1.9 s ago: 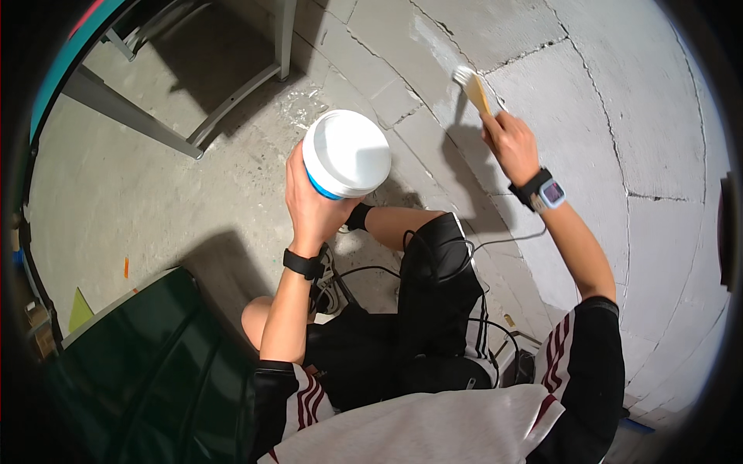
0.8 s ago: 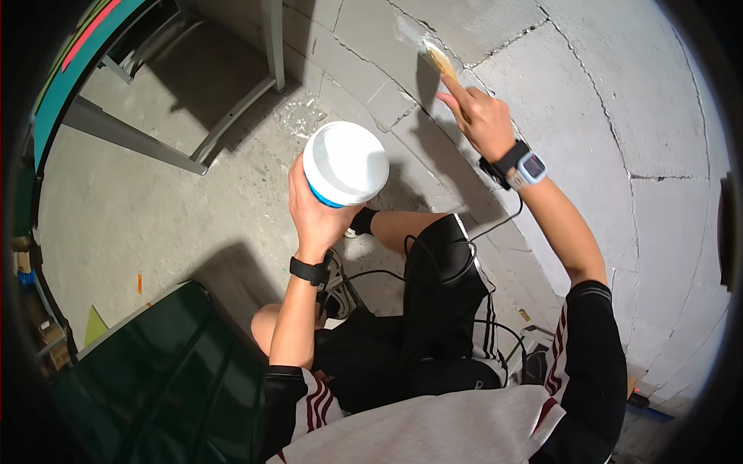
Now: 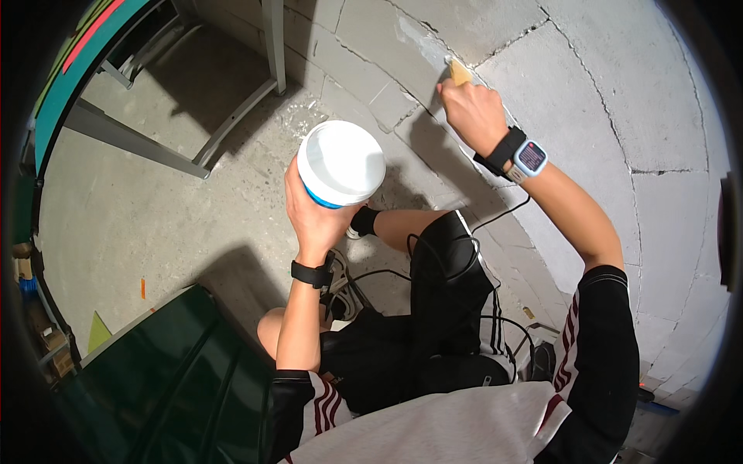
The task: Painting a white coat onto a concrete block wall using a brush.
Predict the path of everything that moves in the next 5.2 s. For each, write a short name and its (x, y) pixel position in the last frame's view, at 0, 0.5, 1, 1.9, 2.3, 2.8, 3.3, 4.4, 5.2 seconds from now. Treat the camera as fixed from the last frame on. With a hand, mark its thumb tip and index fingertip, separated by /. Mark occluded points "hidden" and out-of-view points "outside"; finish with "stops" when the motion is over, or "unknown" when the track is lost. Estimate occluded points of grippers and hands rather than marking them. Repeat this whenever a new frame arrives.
wooden-handled paintbrush: (461, 79) (461, 79) (459, 75) (421, 62) (449, 94) (477, 112) (455, 75) (454, 78) (459, 97)
right hand: (445, 92)/(455, 100) (453, 99)/(457, 100) (442, 88)/(454, 92) (410, 84)/(425, 85) (439, 100)/(448, 101) (472, 112)/(472, 111) (467, 110)/(459, 87) (461, 113)/(453, 89) (453, 131)/(447, 113)

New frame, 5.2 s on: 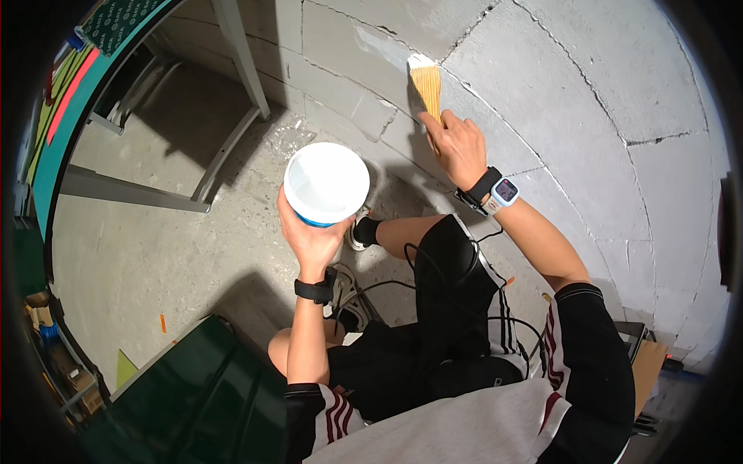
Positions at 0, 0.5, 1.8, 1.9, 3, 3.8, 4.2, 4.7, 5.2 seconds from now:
wooden-handled paintbrush: (431, 97) (439, 102) (412, 93) (415, 94) (400, 74) (426, 91) (404, 79) (396, 90) (417, 92)
right hand: (431, 133)/(422, 116) (436, 139)/(432, 122) (405, 106)/(409, 90) (407, 106)/(410, 90) (401, 88)/(400, 78) (410, 118)/(416, 116) (395, 113)/(401, 107) (388, 120)/(392, 114) (410, 116)/(417, 115)

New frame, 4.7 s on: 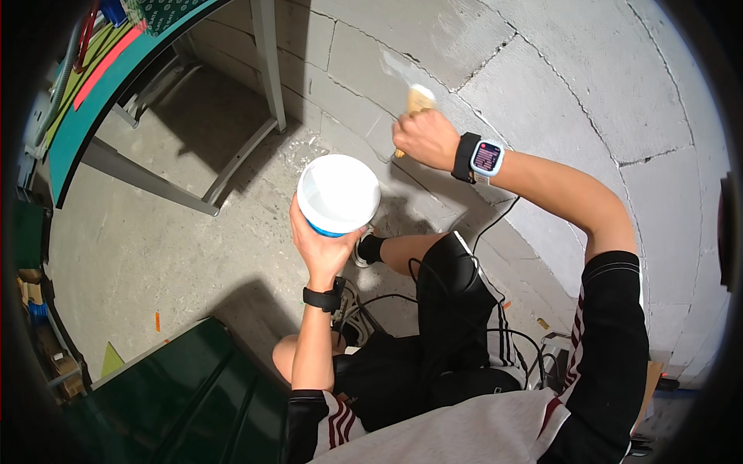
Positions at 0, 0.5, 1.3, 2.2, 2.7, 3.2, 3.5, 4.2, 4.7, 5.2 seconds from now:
white paint tub with blue label: (338, 196) (339, 194) (340, 196) (342, 198) (336, 202) (349, 218) (460, 326) (522, 384) (530, 388) (530, 364)
wooden-handled paintbrush: (414, 113) (433, 116) (425, 100) (439, 126) (493, 165) (583, 246) (605, 255) (601, 352) (589, 380) (563, 383)
left hand: (360, 225)/(303, 189) (361, 223)/(304, 186) (360, 225)/(305, 188) (362, 226)/(307, 189) (358, 232)/(302, 196) (388, 266)/(308, 221) (478, 358)/(400, 334) (512, 384)/(499, 419) (520, 387)/(512, 419) (514, 369)/(515, 392)
right hand: (405, 139)/(410, 134) (426, 137)/(432, 136) (419, 133)/(424, 131) (441, 147)/(444, 143) (495, 181)/(492, 170) (583, 259)/(583, 249) (611, 272)/(606, 260) (616, 352)/(613, 342) (607, 369)/(597, 367) (559, 389)/(568, 378)

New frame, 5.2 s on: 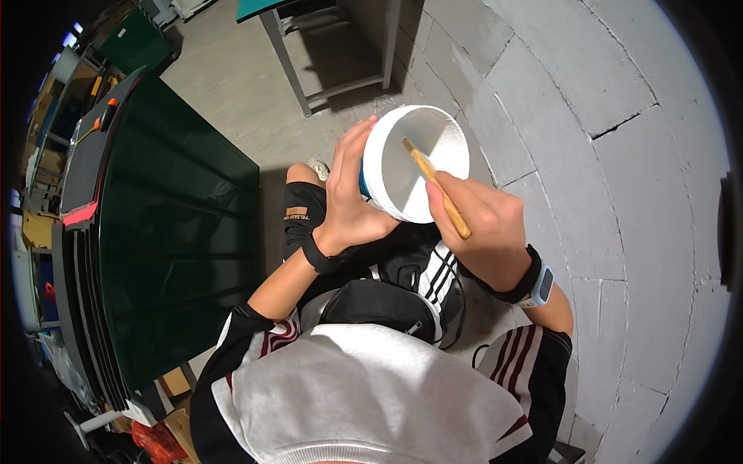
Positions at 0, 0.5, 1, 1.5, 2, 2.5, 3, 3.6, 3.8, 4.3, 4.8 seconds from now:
white paint tub with blue label: (414, 164) (406, 161) (395, 163) (385, 154) (396, 104) (375, 89) stops
wooden-handled paintbrush: (432, 181) (411, 165) (394, 163) (404, 172) (500, 109) (471, 94) (469, 93) (466, 80) (476, 102) (476, 109) (475, 100)
left hand: (411, 197)/(379, 125) (406, 199)/(370, 127) (396, 206)/(353, 127) (390, 199)/(343, 121) (411, 148)/(367, 84) (388, 114)/(354, 81) (381, 112)/(352, 87) stops
right hand: (429, 193)/(439, 182) (411, 188)/(419, 169) (417, 194)/(406, 169) (439, 196)/(426, 178) (542, 141)/(518, 125) (479, 97)/(477, 95) (470, 95)/(471, 94) (466, 89)/(466, 85) (475, 106)/(477, 102) (477, 114)/(478, 110) (476, 112)/(477, 107)

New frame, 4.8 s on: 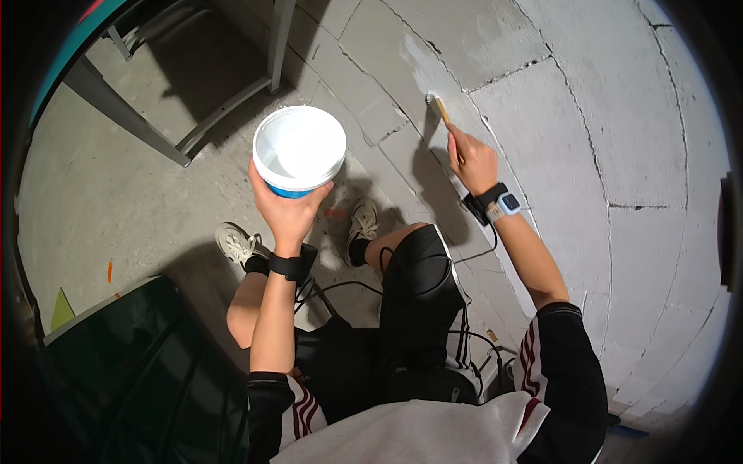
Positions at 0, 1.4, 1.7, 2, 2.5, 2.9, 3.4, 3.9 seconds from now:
wooden-handled paintbrush: (446, 121) (428, 107) (433, 127) (431, 111) (439, 124) (428, 102) (433, 118) (438, 126)
right hand: (451, 140)/(450, 131) (433, 134)/(428, 115) (429, 153)/(432, 145) (431, 139)/(433, 133) (437, 150)/(442, 143) (432, 135)/(433, 126) (434, 147)/(437, 139) (442, 158)/(444, 151)

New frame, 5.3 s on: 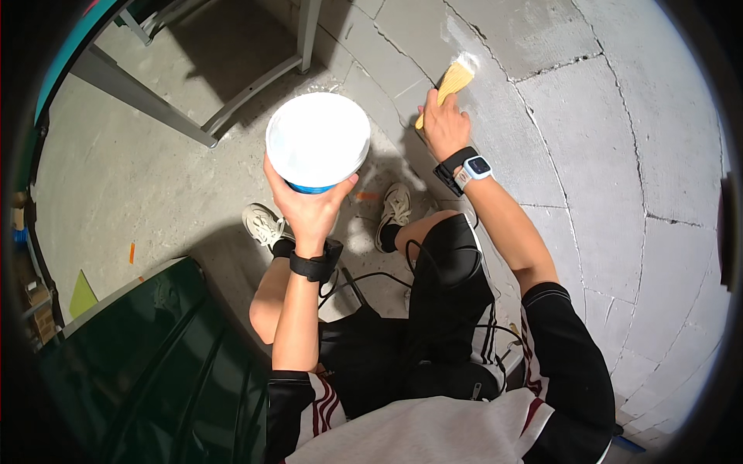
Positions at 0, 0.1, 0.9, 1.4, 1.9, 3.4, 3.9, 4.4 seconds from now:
wooden-handled paintbrush: (448, 88) (443, 87) (435, 109) (438, 116) (443, 101) (455, 106) (463, 103) (464, 82)
right hand: (419, 111)/(433, 105) (412, 110)/(426, 103) (424, 129)/(425, 120) (429, 139)/(430, 127) (433, 122)/(436, 117) (452, 126)/(456, 122) (456, 122)/(459, 117) (456, 105)/(460, 101)

